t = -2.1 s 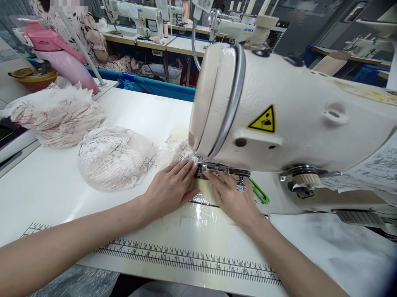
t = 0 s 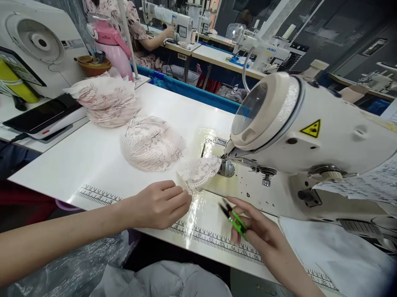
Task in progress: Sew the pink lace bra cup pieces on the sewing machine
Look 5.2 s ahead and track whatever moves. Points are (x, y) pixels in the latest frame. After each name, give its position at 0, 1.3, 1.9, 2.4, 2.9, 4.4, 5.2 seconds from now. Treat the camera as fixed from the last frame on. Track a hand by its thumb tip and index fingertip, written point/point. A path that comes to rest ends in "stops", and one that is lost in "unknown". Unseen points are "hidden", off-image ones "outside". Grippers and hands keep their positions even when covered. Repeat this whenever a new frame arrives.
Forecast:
green thread snips: (234, 219) (242, 199) (264, 185) (267, 188) stops
pink lace bra cup piece: (200, 172) (200, 172) (200, 172) (200, 172) (200, 172) (200, 172) (214, 151)
left hand: (188, 201)/(188, 204) (111, 251)/(139, 242) (102, 237)/(113, 235) (154, 251)/(135, 275) (184, 232)/(181, 232) (199, 218)/(191, 216) unknown
right hand: (245, 221)/(229, 198) (246, 205)/(242, 191) (263, 184)/(269, 192) (266, 186)/(270, 181) (264, 186)/(268, 181) (265, 186)/(266, 183) (271, 186)/(267, 180)

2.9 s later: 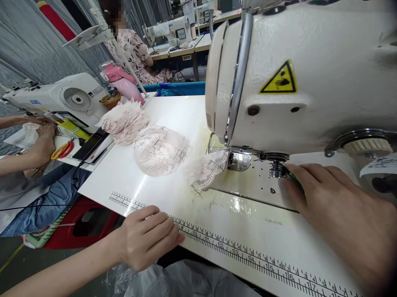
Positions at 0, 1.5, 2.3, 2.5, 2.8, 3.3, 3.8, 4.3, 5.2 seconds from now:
green thread snips: (293, 179) (297, 180) (297, 178) (300, 178) (298, 175) (298, 175) (306, 185) stops
pink lace bra cup piece: (208, 169) (208, 169) (214, 144) (216, 137) (217, 143) (217, 143) (217, 143) hidden hidden
pink lace bra cup piece: (161, 149) (161, 149) (161, 149) (161, 149) (163, 145) (171, 163) (218, 196) (216, 193) (215, 193)
left hand: (182, 233)/(178, 233) (200, 219)/(192, 217) unknown
right hand: (290, 178)/(297, 169) (291, 178)/(297, 172) (300, 176)/(297, 168) (296, 177)/(296, 169) (295, 176)/(298, 167) (298, 175)/(296, 169) (251, 189)/(230, 184) (255, 180)/(233, 173) (257, 180)/(234, 168)

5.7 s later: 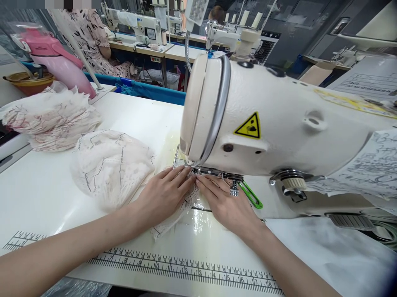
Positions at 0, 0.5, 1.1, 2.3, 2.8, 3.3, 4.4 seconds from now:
pink lace bra cup piece: (179, 206) (178, 197) (188, 187) (188, 188) (191, 187) (187, 182) (186, 173)
left hand: (184, 189)/(194, 176) (172, 248)/(175, 214) (180, 188)/(176, 197) (180, 192)/(195, 180) (184, 194)/(197, 179) (181, 193)/(193, 183) (184, 195)/(190, 177)
right hand: (219, 193)/(199, 181) (213, 194)/(195, 189) (202, 193)/(195, 190) (205, 191)/(195, 191) (209, 188)/(199, 189) (204, 192)/(194, 188) (197, 193)/(188, 192)

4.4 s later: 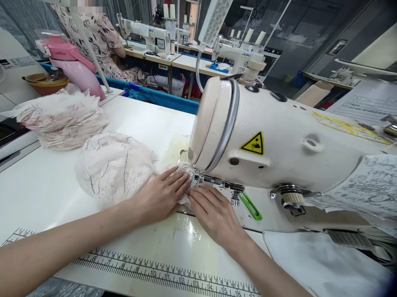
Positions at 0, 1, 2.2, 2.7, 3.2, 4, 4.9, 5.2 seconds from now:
left hand: (185, 201)/(191, 183) (190, 201)/(194, 183) (185, 196)/(190, 191) (182, 196)/(182, 200) (185, 198)/(178, 205) (182, 204)/(195, 187) stops
right hand: (198, 200)/(190, 199) (207, 197)/(199, 194) (201, 198)/(192, 196) (199, 201)/(194, 203) (195, 207)/(189, 211) (196, 207)/(189, 211) (202, 202)/(194, 209) (207, 201)/(196, 206)

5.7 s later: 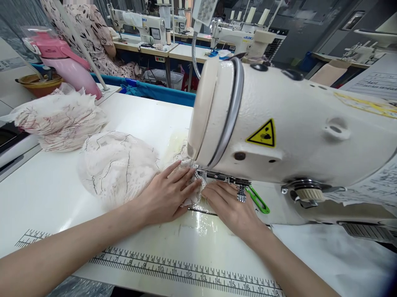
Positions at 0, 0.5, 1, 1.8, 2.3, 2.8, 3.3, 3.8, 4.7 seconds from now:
pink lace bra cup piece: (186, 169) (180, 161) (179, 157) stops
left hand: (193, 201)/(201, 181) (188, 194)/(196, 191) (185, 188)/(192, 184) (190, 193)/(197, 179) (191, 194)/(198, 179) (189, 190)/(196, 178) (190, 191)/(196, 178) (192, 192)/(198, 178) (193, 191)/(198, 176)
right hand: (213, 193)/(205, 194) (205, 196)/(199, 195) (201, 193)/(196, 195) (206, 186)/(197, 185) (207, 182)/(201, 181) (207, 180)/(201, 177) (204, 189)/(198, 181) (204, 189)/(198, 181) (201, 192)/(198, 179)

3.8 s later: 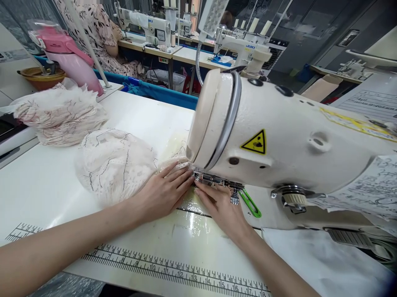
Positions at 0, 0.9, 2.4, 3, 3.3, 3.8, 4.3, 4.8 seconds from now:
pink lace bra cup piece: (116, 164) (116, 164) (122, 167) (115, 163) (101, 144) (114, 153) (84, 128) (96, 184)
left hand: (188, 193)/(194, 180) (189, 191)/(195, 178) (100, 169)/(90, 171) (82, 143)/(83, 148) (80, 106)/(83, 111) (130, 162)/(124, 157) (79, 115)/(75, 119) (88, 183)/(80, 180)
right hand: (200, 191)/(194, 183) (197, 193)/(194, 181) (203, 191)/(211, 195) (204, 191)/(210, 195) (204, 191)/(210, 195) (205, 190)/(210, 193) (209, 190)/(211, 197) (209, 186)/(210, 192)

